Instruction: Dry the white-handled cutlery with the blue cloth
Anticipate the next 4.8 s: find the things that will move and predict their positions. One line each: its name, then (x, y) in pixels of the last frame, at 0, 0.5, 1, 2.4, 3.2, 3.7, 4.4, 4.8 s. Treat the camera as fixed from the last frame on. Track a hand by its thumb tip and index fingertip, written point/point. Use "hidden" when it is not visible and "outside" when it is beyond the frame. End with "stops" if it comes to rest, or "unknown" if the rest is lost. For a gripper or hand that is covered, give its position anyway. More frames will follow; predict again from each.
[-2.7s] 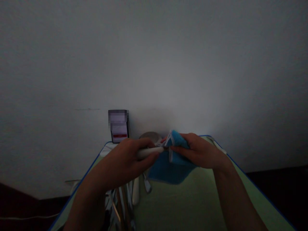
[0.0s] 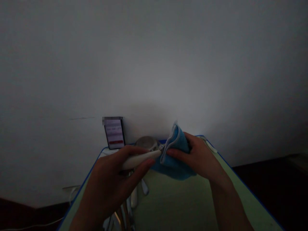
blue cloth: (175, 156) (173, 161) (173, 161) (172, 164) (172, 163) (173, 163) (175, 168) (174, 165)
right hand: (167, 151)/(171, 145) (168, 153)/(169, 154) (167, 154)/(172, 157) (169, 156)/(167, 159) (169, 156)/(168, 159) (169, 155)/(168, 159) (169, 156)/(173, 164) (174, 157)/(169, 157)

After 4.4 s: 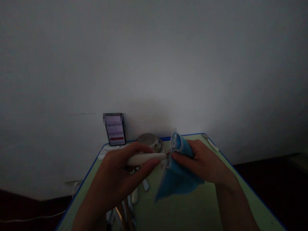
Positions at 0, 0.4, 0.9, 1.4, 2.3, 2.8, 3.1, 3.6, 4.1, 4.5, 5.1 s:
white-handled fork: (157, 157) (158, 156) (157, 154) (156, 158) (150, 155) (142, 150) (144, 152) (147, 154) (152, 152) (159, 154) (155, 156)
blue cloth: (179, 168) (177, 165) (182, 153) (175, 165) (176, 161) (186, 146) (185, 144) (173, 149) (169, 157) (173, 153) (179, 159)
left hand: (156, 163)/(152, 156) (155, 161)/(153, 153) (156, 162)/(153, 156) (154, 164)/(150, 160) (145, 161)/(142, 157) (138, 155)/(137, 153) (140, 157)/(138, 155) (144, 159)/(141, 156) (152, 159)/(148, 154) (150, 166)/(156, 158) (135, 167)/(144, 154)
right hand: (172, 156)/(176, 163) (177, 157)/(171, 156) (171, 147)/(177, 147) (171, 156)/(163, 156) (174, 155)/(169, 156) (184, 140)/(177, 137) (191, 134)/(181, 127) (191, 125)/(173, 123) (167, 149)/(167, 140) (175, 139)/(172, 140) (180, 148)/(177, 148)

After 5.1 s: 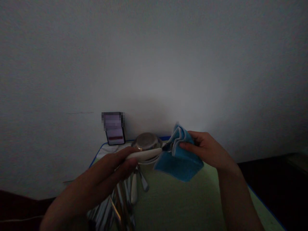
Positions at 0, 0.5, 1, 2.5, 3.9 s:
white-handled fork: (155, 153) (163, 154) (160, 155) (160, 155) (161, 147)
left hand: (135, 164)/(144, 151) (145, 161)/(149, 149) (150, 160)/(149, 162) (156, 163)/(153, 160) (155, 154)/(157, 140)
right hand: (181, 145)/(178, 145) (180, 151)/(180, 152) (173, 152)/(178, 153) (174, 152)/(176, 151) (179, 141)/(175, 144)

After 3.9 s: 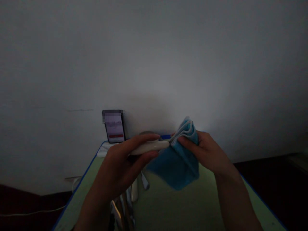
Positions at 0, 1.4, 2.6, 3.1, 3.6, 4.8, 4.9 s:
white-handled fork: (161, 145) (175, 140) (164, 144) (167, 148) (165, 146) (162, 146) (161, 141)
blue cloth: (178, 157) (173, 132) (156, 138) (162, 136) (160, 137) (171, 135) (173, 141)
left hand: (155, 152)/(156, 138) (161, 164)/(174, 143) (163, 169)/(176, 164) (155, 171)/(173, 174) (155, 175)/(169, 179) (139, 174)/(150, 170) (141, 168)/(144, 165)
right hand: (179, 139)/(176, 142) (183, 120)/(177, 121) (170, 126)/(156, 131) (171, 124)/(165, 127) (170, 125)/(164, 127) (174, 126)/(170, 127) (174, 129)/(170, 131)

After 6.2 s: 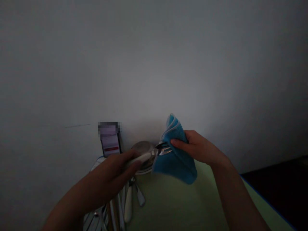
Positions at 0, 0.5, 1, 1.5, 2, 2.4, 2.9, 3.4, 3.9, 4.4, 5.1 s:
white-handled fork: (148, 156) (138, 159) (138, 160) (146, 156) (143, 153) (146, 147) (142, 146) (150, 154) (155, 158) (144, 162) (155, 160)
blue cloth: (175, 153) (173, 148) (166, 152) (155, 146) (154, 165) (160, 153) (154, 163) (168, 174) (164, 183) (166, 188) (170, 186)
left hand: (142, 163)/(144, 163) (141, 156)/(147, 151) (136, 146)/(139, 139) (141, 145)/(138, 150) (141, 139)/(135, 144) (139, 139)/(135, 135) (136, 136)/(132, 136) (142, 153)/(136, 171) (144, 162)/(140, 175) (129, 161)/(126, 173) (150, 159)/(148, 171)
right hand: (171, 142)/(171, 149) (169, 140)/(170, 147) (172, 134)/(165, 141) (161, 143)/(149, 139) (152, 155)/(153, 148) (159, 147)/(152, 142) (148, 154)/(152, 142) (153, 164)/(154, 162) (148, 168)/(152, 171) (150, 174)/(158, 176) (153, 168)/(157, 171)

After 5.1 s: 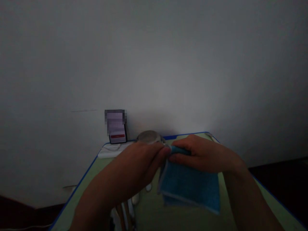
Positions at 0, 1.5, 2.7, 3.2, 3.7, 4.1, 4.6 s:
white-handled fork: (172, 153) (170, 156) (198, 148) (216, 145) (218, 145) (220, 144) (216, 146)
blue cloth: (190, 180) (185, 182) (172, 194) (172, 194) (194, 182) (194, 181) (172, 179)
left hand: (167, 152)/(163, 163) (154, 145)/(144, 161) (177, 153)/(173, 139) (202, 195)/(194, 167) (211, 201)/(205, 181) (206, 192)/(202, 180) (129, 170)/(124, 178)
right hand: (170, 160)/(172, 163) (167, 157)/(167, 160) (198, 154)/(193, 156) (211, 151)/(212, 145) unknown

